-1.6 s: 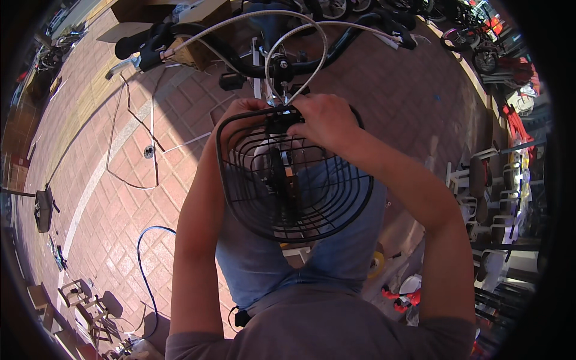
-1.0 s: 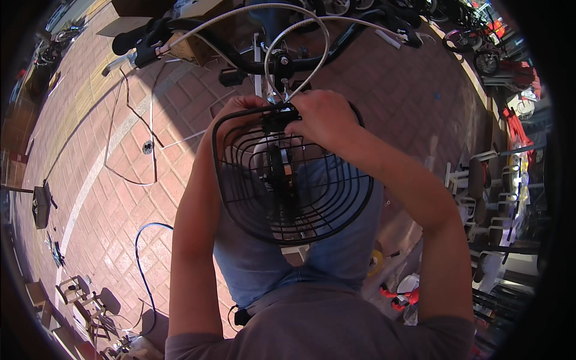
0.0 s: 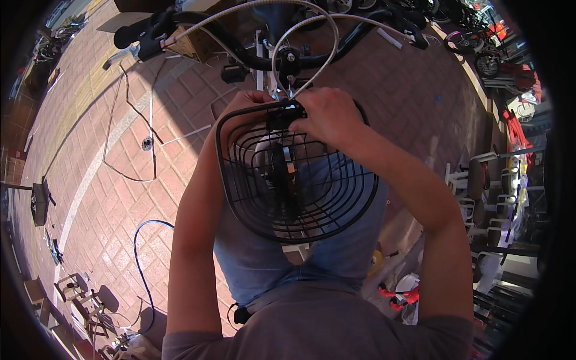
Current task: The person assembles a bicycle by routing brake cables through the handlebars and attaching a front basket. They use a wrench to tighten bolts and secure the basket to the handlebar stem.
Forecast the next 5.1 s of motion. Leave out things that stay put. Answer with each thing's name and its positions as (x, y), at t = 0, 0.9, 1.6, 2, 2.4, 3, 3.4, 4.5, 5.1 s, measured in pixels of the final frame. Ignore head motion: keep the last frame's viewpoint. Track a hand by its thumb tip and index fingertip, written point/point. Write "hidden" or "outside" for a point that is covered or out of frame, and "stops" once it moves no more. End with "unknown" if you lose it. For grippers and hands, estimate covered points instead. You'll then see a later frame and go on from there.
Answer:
black wire bicycle basket: (297, 174) (297, 173) (298, 173) (299, 172) (299, 169) (297, 170) (312, 202) (299, 172) (302, 176)
left hand: (275, 105)/(276, 106) (279, 101)/(275, 109) (269, 103)/(274, 109) (266, 109)/(266, 115) (269, 101)/(268, 112) (250, 101)/(249, 105) (240, 64)/(293, 78) (295, 128)/(271, 105) (300, 131)/(273, 118)
right hand: (297, 126)/(307, 111) (296, 128)/(306, 110) (298, 128)/(305, 109) (297, 127)/(306, 109) (297, 126)/(305, 108) (296, 126)/(305, 107) (315, 141)/(309, 124) (300, 108)/(295, 105) (305, 104)/(303, 106)

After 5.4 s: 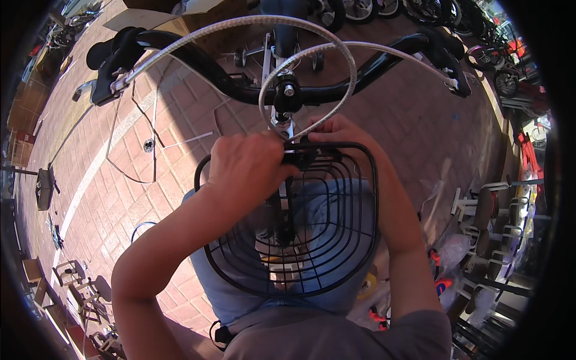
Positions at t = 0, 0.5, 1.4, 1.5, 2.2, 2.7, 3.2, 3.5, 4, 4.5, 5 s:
left hand: (292, 172)/(266, 159) (265, 174)/(269, 145) (289, 171)/(283, 112) (287, 171)/(279, 114) (285, 171)/(279, 115) (289, 170)/(284, 120) (288, 171)/(283, 120) (286, 172)/(278, 118) (287, 174)/(278, 117) (290, 171)/(286, 122) (291, 169)/(286, 122)
right hand: (307, 135)/(303, 137) (300, 137)/(297, 139) (300, 146)/(298, 144) (299, 146)/(297, 143) (296, 145)/(290, 137) (300, 143)/(296, 138) (304, 147)/(297, 142) (299, 143)/(293, 138) (296, 145)/(288, 145) (300, 145)/(291, 142) (299, 143)/(293, 140)

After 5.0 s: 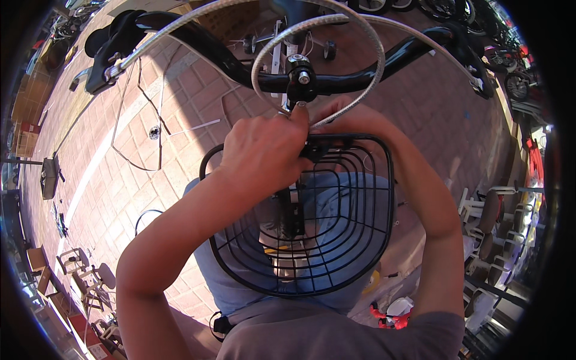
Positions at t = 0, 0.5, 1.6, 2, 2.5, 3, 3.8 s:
left hand: (301, 162)/(298, 112) (301, 163)/(298, 113) (298, 166)/(304, 103) (300, 164)/(307, 102) (292, 171)/(294, 130) (297, 163)/(296, 123) (293, 169)/(302, 121)

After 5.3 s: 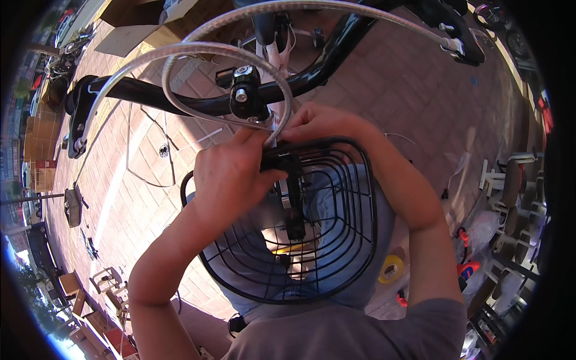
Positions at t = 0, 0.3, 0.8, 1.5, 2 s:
left hand: (275, 175)/(269, 135) (278, 173)/(269, 142) (286, 169)/(273, 138) (284, 168)/(273, 148) (277, 173)/(275, 145)
right hand: (281, 138)/(278, 147) (285, 139)/(279, 147) (291, 134)/(287, 138) stops

